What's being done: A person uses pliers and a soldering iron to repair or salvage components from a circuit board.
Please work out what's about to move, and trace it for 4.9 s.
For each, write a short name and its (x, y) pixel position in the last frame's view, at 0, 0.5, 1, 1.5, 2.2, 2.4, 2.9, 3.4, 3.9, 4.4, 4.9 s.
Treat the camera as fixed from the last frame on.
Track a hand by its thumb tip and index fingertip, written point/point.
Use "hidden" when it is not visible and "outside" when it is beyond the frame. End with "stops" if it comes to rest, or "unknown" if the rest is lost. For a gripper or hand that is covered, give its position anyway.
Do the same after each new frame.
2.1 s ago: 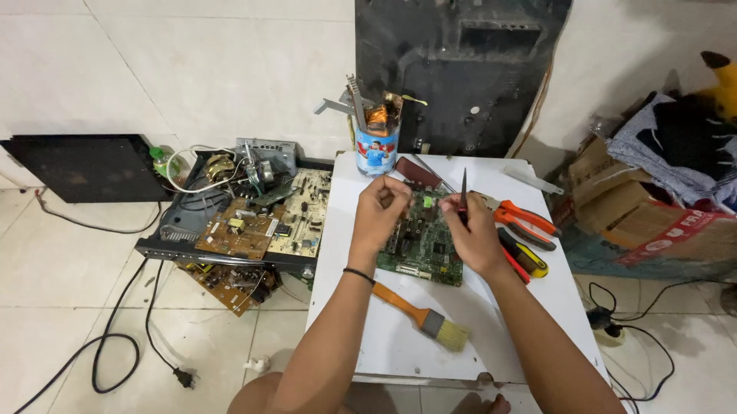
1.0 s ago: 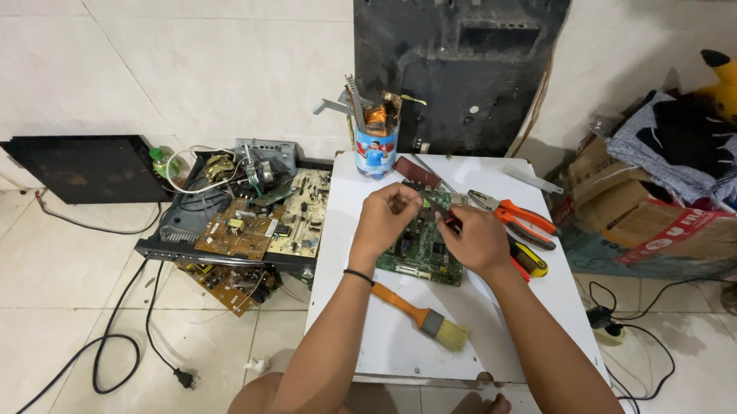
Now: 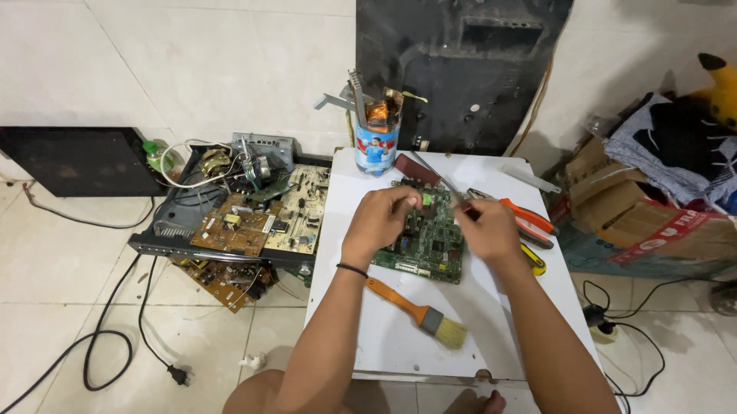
red-handled needle-nose pliers: (464, 205) (457, 213) (457, 210) (442, 216) (440, 218) (441, 219) (450, 216) (470, 199) (479, 200) (487, 198) (494, 196)
tiny wire-wound component: (419, 204) (423, 193) (421, 204) (417, 195) (423, 206) (428, 210) (432, 207) (423, 206) (433, 214) (421, 196) (402, 181)
left hand: (410, 197)/(424, 202) (422, 194)/(423, 184) (415, 199)/(424, 211) (407, 194)/(418, 203) (419, 208)/(428, 216) (423, 209)/(430, 218) (425, 203)/(432, 215) (417, 202)/(428, 210) (429, 216)/(434, 223) (415, 194)/(421, 194) (397, 177)/(401, 175)
right hand: (454, 212)/(464, 230) (449, 215)/(463, 230) (444, 213)/(455, 235) (435, 217)/(446, 233) (437, 219)/(445, 229) (438, 218)/(447, 233) (443, 213)/(452, 238) (439, 205)/(441, 197) (446, 202)/(445, 202) (459, 195)/(455, 197) (462, 192)/(459, 194)

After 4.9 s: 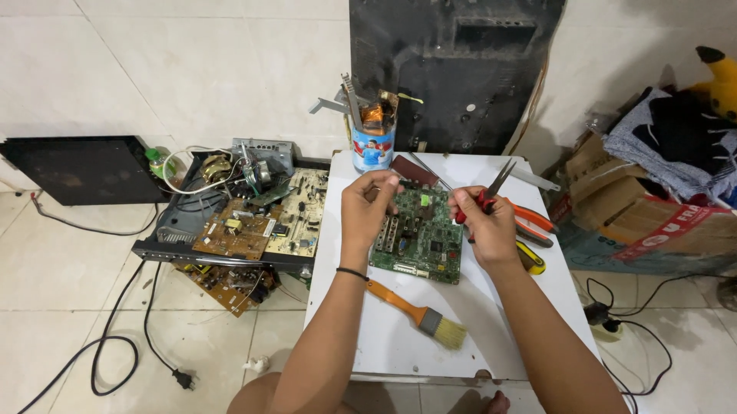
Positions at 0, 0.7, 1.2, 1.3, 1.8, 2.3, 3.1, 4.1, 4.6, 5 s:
red-handled needle-nose pliers: (489, 194) (472, 199) (450, 205) (449, 210) (445, 216) (444, 218) (492, 191) (471, 201) (456, 207) (451, 209)
tiny wire-wound component: (398, 182) (435, 204) (418, 198) (415, 197) (425, 206) (426, 210) (408, 193) (410, 208) hidden hidden
left hand: (393, 178)/(397, 175) (431, 203)/(433, 193) (419, 198)/(418, 195) (414, 196)/(414, 193) (421, 208)/(419, 205) (420, 208)/(425, 212) (403, 194)/(409, 195) (407, 213)/(407, 207) (404, 222)/(401, 210) (413, 220)/(412, 216)
right hand: (458, 191)/(455, 193) (442, 200)/(442, 202) (435, 208)/(435, 217) (437, 209)/(442, 216) (440, 217)/(449, 228) (441, 216)/(458, 238) (469, 188)/(467, 203) (444, 202)/(443, 203) (440, 207)/(443, 207) (439, 208)/(441, 211)

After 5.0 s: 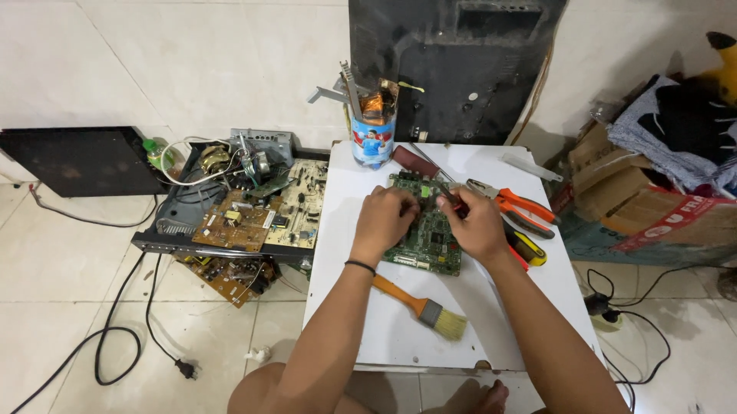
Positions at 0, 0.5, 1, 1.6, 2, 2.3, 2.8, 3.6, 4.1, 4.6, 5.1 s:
red-handled needle-nose pliers: (453, 200) (451, 200) (457, 200) (456, 197) (457, 198) (460, 199) (469, 195) (462, 197) (469, 195) (470, 194) (462, 199)
tiny wire-wound component: hidden hidden hidden (423, 190) (418, 185) (425, 190) (440, 205) (433, 197) stops
left hand: (414, 211)/(414, 207) (421, 212)/(413, 205) (429, 218)/(420, 207) (421, 190)/(422, 188) (414, 182)/(411, 180) (423, 189)/(422, 185) (440, 210)/(433, 197) (430, 198)/(431, 192) stops

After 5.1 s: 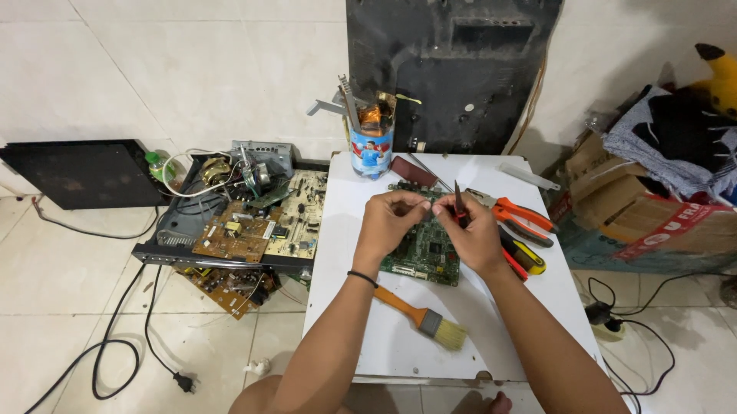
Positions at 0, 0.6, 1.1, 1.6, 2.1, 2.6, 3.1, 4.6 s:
red-handled needle-nose pliers: (459, 208) (458, 205) (471, 202) (462, 208) (469, 203) (477, 196) (453, 206) (451, 215)
left hand: (426, 208)/(424, 202) (427, 210)/(431, 206) (426, 208)/(428, 202) (432, 206)/(428, 201) (416, 206)/(417, 201) (434, 205)/(429, 195) (420, 194)/(422, 193) (426, 202)/(427, 198)
right hand: (436, 209)/(435, 207) (442, 208)/(440, 210) (446, 203)/(445, 202) (438, 207)/(440, 203) (442, 205)/(442, 201) (447, 198)/(446, 199) (440, 204)/(442, 214) (445, 210)/(461, 234)

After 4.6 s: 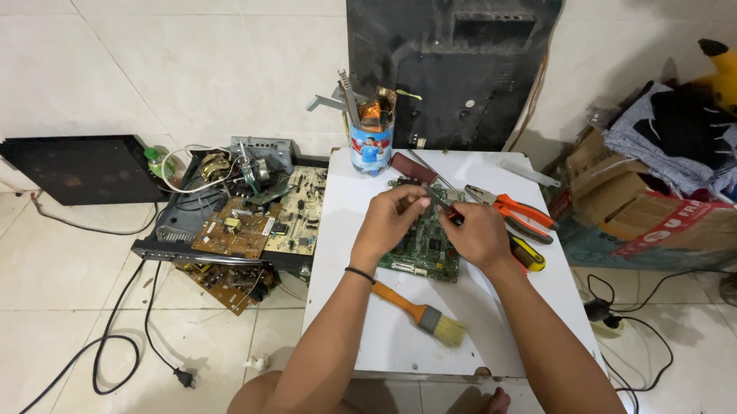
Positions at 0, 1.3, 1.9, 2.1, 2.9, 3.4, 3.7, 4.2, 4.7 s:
red-handled needle-nose pliers: (449, 213) (451, 215) (494, 191) (462, 203) (442, 222) (442, 219) (444, 219) (456, 211) (444, 216)
tiny wire-wound component: (428, 199) (426, 200) (395, 183) (399, 182) (418, 195) (417, 195) (420, 196) stops
left hand: (424, 201)/(425, 196) (424, 195)/(430, 208) (386, 176)/(395, 188) (391, 179)/(399, 192) (414, 195)/(422, 202) (411, 195)/(419, 202) (414, 196)/(419, 206) (411, 197)/(416, 204) (415, 200)/(416, 201)
right hand: (443, 208)/(459, 232) (443, 212)/(443, 235) (472, 190)/(472, 209) (443, 205)/(446, 219) (432, 219)/(433, 240) (430, 218)/(432, 240) (434, 215)/(445, 243) (446, 207)/(459, 237) (437, 211)/(454, 237)

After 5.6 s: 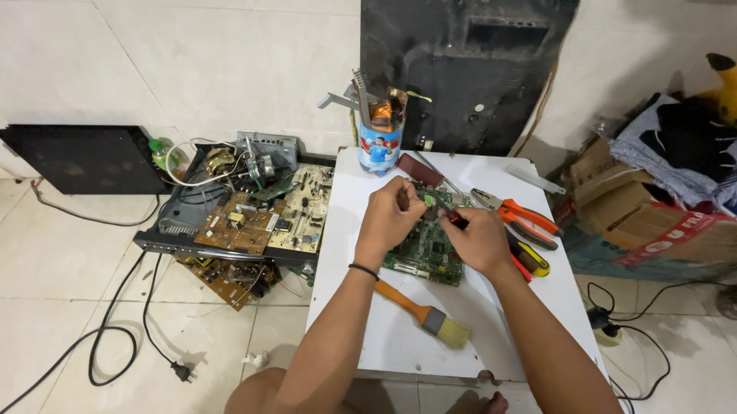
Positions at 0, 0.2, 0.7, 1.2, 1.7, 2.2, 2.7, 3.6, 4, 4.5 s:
red-handled needle-nose pliers: (451, 215) (457, 214) (461, 209) (452, 217) (496, 197) (472, 206) (476, 203) (456, 214) stops
tiny wire-wound component: (424, 202) (421, 202) (419, 189) (427, 198) (408, 183) (435, 202) (438, 203) (439, 211) (421, 191) (430, 197)
left hand: (415, 203)/(412, 202) (413, 201)/(410, 201) (418, 189)/(411, 183) (420, 196)/(431, 203) (405, 179)/(417, 184) (432, 200)/(433, 192) (435, 200)/(434, 193) (429, 218)/(437, 217) (418, 193)/(423, 193) (423, 199)/(430, 196)
right hand: (445, 211)/(455, 239) (446, 212)/(456, 238) (453, 206)/(464, 237) (447, 213)/(461, 237) (478, 195)/(475, 214) (440, 207)/(439, 207) (442, 207)/(441, 205) (445, 210)/(446, 207) (445, 211)/(456, 216) (447, 219)/(465, 235)

